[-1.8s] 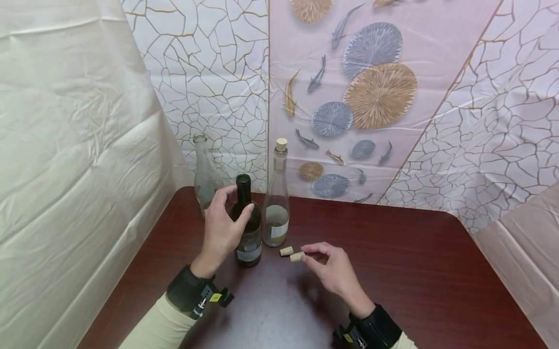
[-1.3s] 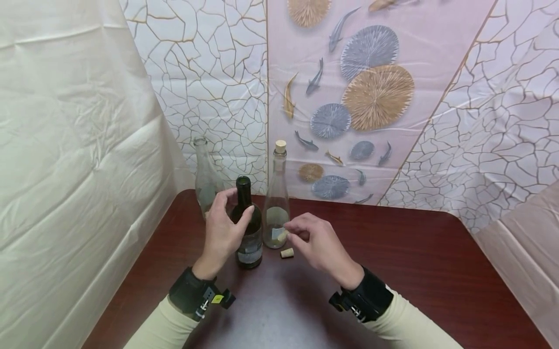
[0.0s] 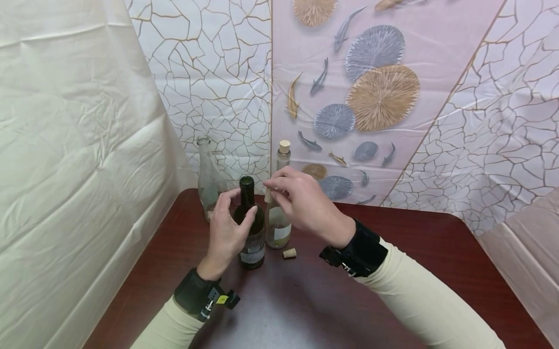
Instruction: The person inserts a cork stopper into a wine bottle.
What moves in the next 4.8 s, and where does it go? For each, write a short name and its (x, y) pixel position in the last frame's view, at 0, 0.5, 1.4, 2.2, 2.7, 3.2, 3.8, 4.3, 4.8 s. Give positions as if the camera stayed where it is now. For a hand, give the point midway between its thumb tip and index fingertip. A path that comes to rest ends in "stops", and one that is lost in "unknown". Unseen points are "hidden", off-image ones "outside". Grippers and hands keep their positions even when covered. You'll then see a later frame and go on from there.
tan cork stopper: (268, 195) (264, 184) (250, 172) (246, 175) stops
right hand: (273, 188) (267, 177) (252, 164) (246, 169) stops

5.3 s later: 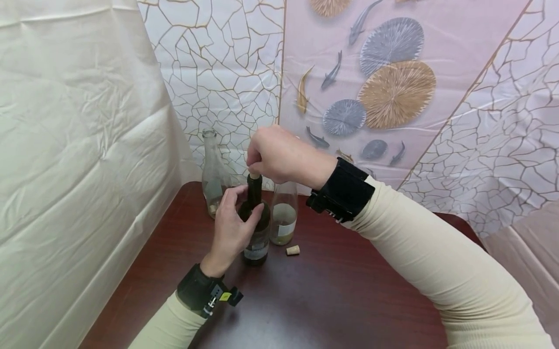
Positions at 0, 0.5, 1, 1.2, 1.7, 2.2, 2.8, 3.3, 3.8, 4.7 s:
left hand: (263, 196) (263, 196) (263, 196) (263, 197) (261, 195) (263, 193) (244, 214) (240, 240) (240, 244) (239, 246)
right hand: (263, 173) (260, 174) (258, 172) (256, 173) (299, 178) (322, 219) (323, 232) (321, 242) (314, 239) (296, 248)

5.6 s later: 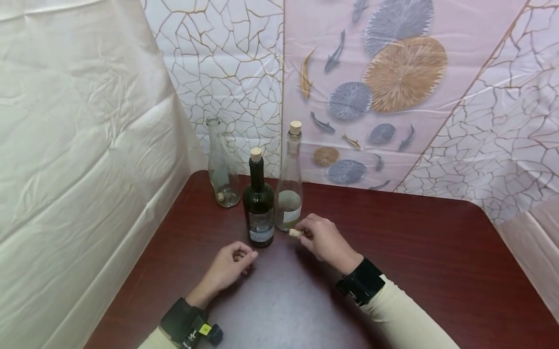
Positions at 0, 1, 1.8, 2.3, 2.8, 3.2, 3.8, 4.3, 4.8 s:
tan cork stopper: (295, 233) (290, 244) (288, 240) (290, 240) stops
left hand: (261, 254) (294, 241) (290, 239) (292, 239) (292, 239) (293, 240) (293, 241) (289, 239) (269, 227)
right hand: (302, 234) (297, 246) (301, 238) (304, 230) (300, 234) stops

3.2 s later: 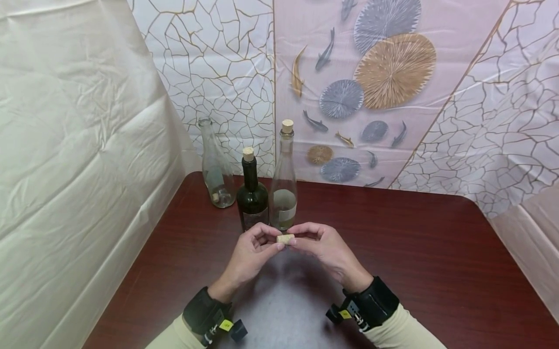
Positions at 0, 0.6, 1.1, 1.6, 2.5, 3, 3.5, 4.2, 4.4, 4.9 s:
left hand: (287, 239) (288, 240) (283, 238) (263, 226) (211, 166) (214, 148) (221, 145) (222, 148) stops

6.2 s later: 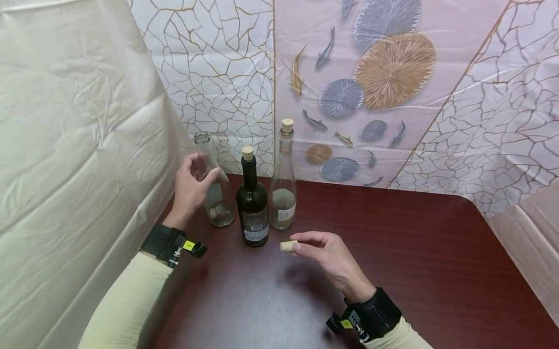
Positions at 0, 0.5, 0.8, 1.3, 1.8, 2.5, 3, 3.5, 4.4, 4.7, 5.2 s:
tan cork stopper: (289, 245) (290, 246) (290, 246) (292, 247) (294, 246) (296, 246) (298, 245) (299, 245) (299, 236) (298, 233) (281, 209)
clear greenish glass bottle: (214, 184) (213, 189) (212, 194) (212, 204) (212, 214) (216, 227) (221, 234) (231, 239) (248, 243) stops
left hand: (218, 163) (218, 169) (217, 174) (216, 185) (217, 194) (221, 206) (227, 213) (238, 218) (257, 224) (261, 224) (262, 224)
right hand: (297, 241) (298, 242) (299, 242) (301, 241) (302, 242) (304, 241) (307, 240) (308, 239) (307, 228) (304, 227) (290, 203)

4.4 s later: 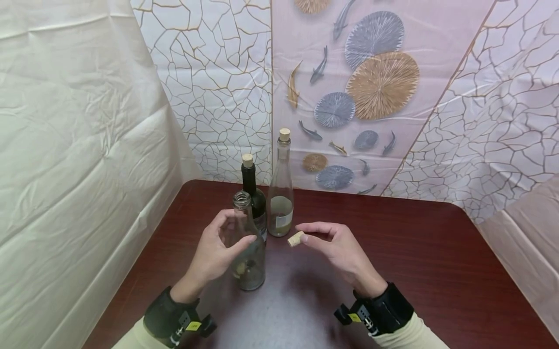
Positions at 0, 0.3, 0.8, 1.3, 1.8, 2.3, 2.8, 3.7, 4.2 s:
tan cork stopper: (296, 238) (295, 235) (279, 211) (261, 193) (247, 188) (244, 191) stops
right hand: (304, 231) (301, 230) (287, 205) (267, 186) (250, 183) (246, 185) stops

